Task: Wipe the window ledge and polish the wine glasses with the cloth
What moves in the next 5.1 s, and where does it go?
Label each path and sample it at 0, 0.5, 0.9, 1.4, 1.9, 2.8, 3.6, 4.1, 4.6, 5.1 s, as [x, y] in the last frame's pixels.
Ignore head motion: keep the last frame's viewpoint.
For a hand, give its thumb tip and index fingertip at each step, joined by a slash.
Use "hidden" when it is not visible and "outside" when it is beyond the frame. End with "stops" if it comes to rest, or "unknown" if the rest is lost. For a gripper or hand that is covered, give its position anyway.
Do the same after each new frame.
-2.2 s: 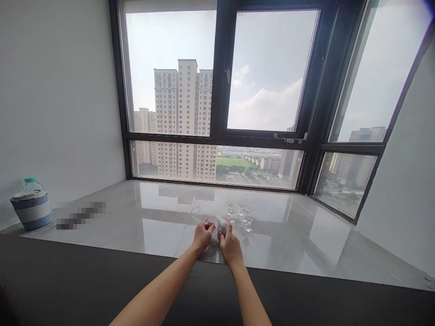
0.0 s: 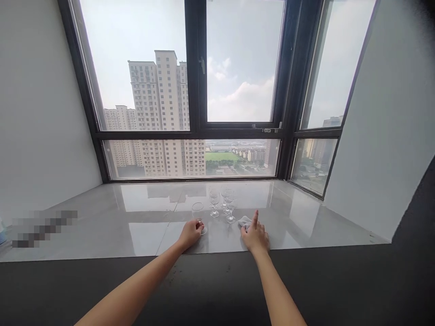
large clear wine glass: [198, 215] [207, 210] [216, 205] [216, 204] [215, 204] [216, 203] [201, 202] [177, 201] [157, 201] [151, 200]
clear wine glass: [215, 205] [215, 205] [215, 205] [217, 198] [216, 198] [216, 198] [201, 197] [178, 196] [158, 196] [153, 196]
left hand: [203, 226]/[202, 229] [207, 225]/[206, 227] [217, 219]/[216, 221] [219, 220]/[217, 220] [219, 220]/[219, 218] [219, 220]/[218, 220] [204, 217]/[203, 220] [180, 214]/[177, 218] [161, 212]/[157, 218] [157, 211]/[153, 216]
right hand: [245, 226]/[257, 211] [245, 226]/[260, 211] [246, 226]/[258, 212] [247, 226]/[257, 214] [247, 226]/[257, 215] [248, 226]/[256, 217] [248, 226]/[255, 217] stops

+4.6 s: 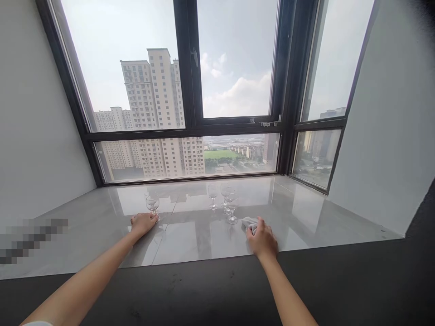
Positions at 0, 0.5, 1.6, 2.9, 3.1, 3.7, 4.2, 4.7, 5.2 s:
large clear wine glass: [153, 205] [147, 204] [145, 206] [140, 207] stops
clear wine glass: [232, 212] [232, 212] [232, 212] [232, 212] [232, 212] [231, 211] [199, 220] [166, 232] [144, 227]
left hand: [158, 216]/[154, 222] [154, 215]/[150, 221] [151, 214]/[149, 219] [142, 218]/[137, 215] [175, 219]/[176, 217] [235, 223]/[237, 218] [205, 237]/[207, 229] [173, 248]/[176, 235] [152, 239]/[152, 231]

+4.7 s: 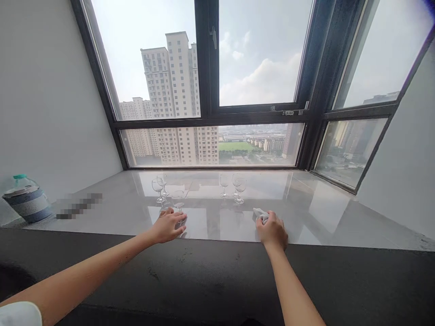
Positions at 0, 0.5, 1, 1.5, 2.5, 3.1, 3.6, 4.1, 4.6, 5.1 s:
clear wine glass: [179, 211] [161, 205] [152, 198] stops
small clear wine glass: [224, 186] [224, 186] [224, 186] [224, 186] [224, 186] [224, 186] [212, 189] [188, 186] [177, 185] [177, 186]
left hand: [185, 226]/[188, 215] [168, 216]/[168, 210] [163, 211]/[162, 207] [163, 207]/[163, 204] [164, 214]/[158, 206] [227, 200]/[226, 192] [216, 199]/[218, 194] [191, 199]/[192, 195] [181, 199]/[181, 194] [203, 201]/[206, 199]

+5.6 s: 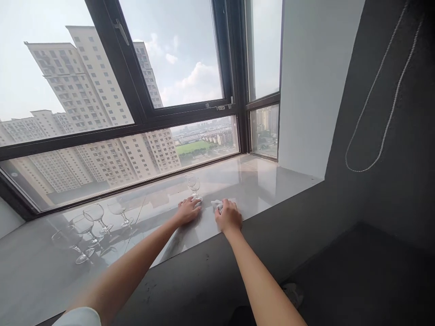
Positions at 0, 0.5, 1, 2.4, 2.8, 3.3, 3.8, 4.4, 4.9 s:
clear wine glass: [194, 192] [194, 193] [144, 220] [104, 236] [104, 236] [106, 236] [108, 234] [108, 232] [109, 230]
left hand: [200, 206]/[201, 200] [200, 207]/[201, 202] [154, 236]/[159, 229] [117, 252]/[118, 242] [119, 251]/[120, 243] stops

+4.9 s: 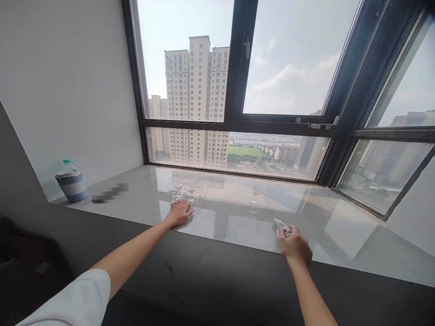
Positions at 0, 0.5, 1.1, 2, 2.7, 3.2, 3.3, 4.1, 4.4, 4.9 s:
clear wine glass: [256, 192] [256, 192] [256, 192] [256, 192] [256, 192] [256, 192] [256, 192] [247, 197] [219, 205] [189, 207]
left hand: [193, 210]/[192, 203] [194, 210]/[193, 204] [195, 211]/[194, 203] [212, 203]/[209, 201] [214, 198]/[206, 199] [263, 207]/[259, 201] [265, 206]/[261, 201] [252, 207]/[249, 210] [223, 217]/[224, 218] [193, 215]/[194, 215]

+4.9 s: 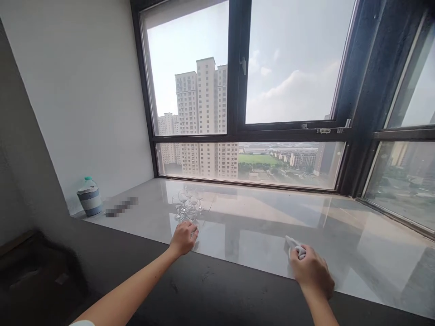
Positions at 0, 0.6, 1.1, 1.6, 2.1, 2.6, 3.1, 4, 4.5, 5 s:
grey cloth: [296, 247] [295, 249] [292, 246] [290, 244] [288, 242] [289, 243] [290, 244] [295, 246] [269, 215] [207, 210]
clear wine glass: [193, 220] [190, 217] [191, 218] [192, 217] [192, 217] [192, 214] [192, 214] [212, 220] [211, 223] [209, 224]
left hand: [197, 229]/[198, 229] [197, 231]/[197, 232] [196, 231]/[196, 231] [196, 229]/[196, 230] [196, 229]/[196, 231] [197, 230]/[195, 220] [200, 230]/[195, 220] [219, 241]/[219, 232] [218, 243]/[219, 235] [218, 245]/[219, 236]
right hand: [298, 249]/[301, 246] [295, 249]/[299, 249] [295, 248]/[298, 247] [292, 248]/[295, 246] [291, 247]/[293, 246] [292, 247]/[294, 247] [293, 248]/[295, 247] [294, 245]/[313, 240] [271, 218]/[281, 209] [211, 209]/[210, 194]

